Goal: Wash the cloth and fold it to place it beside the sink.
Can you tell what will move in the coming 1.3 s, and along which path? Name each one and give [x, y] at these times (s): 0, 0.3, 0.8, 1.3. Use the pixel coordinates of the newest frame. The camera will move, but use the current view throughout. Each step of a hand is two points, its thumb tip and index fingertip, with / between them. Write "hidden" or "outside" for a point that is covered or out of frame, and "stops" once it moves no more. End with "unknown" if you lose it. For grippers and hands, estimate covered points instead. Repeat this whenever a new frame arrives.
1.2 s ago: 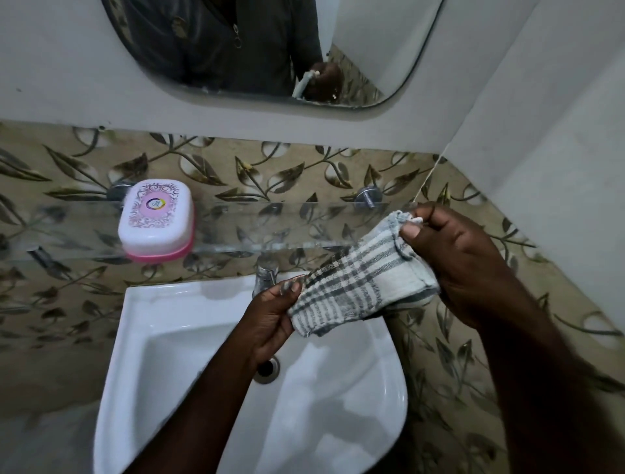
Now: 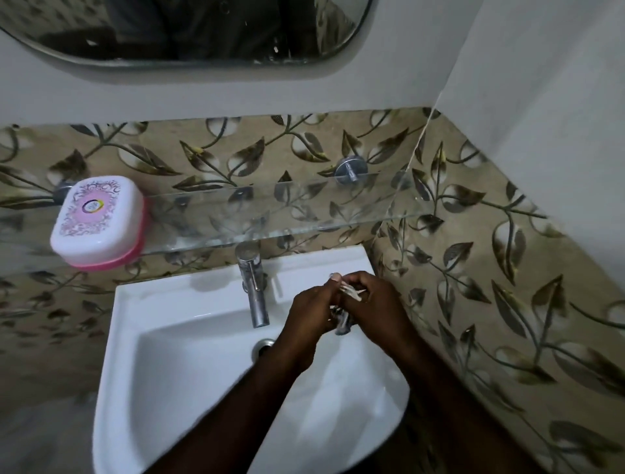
grey and white checked cloth: [344, 305] [338, 292] [330, 292] [347, 273]
left hand: [338, 276]/[353, 292] [339, 275]/[350, 289] [326, 260]/[341, 277] [323, 256]/[327, 264]
right hand: [336, 292]/[337, 284] [336, 292]/[335, 274] [336, 293]/[326, 278] [366, 259]/[360, 263]

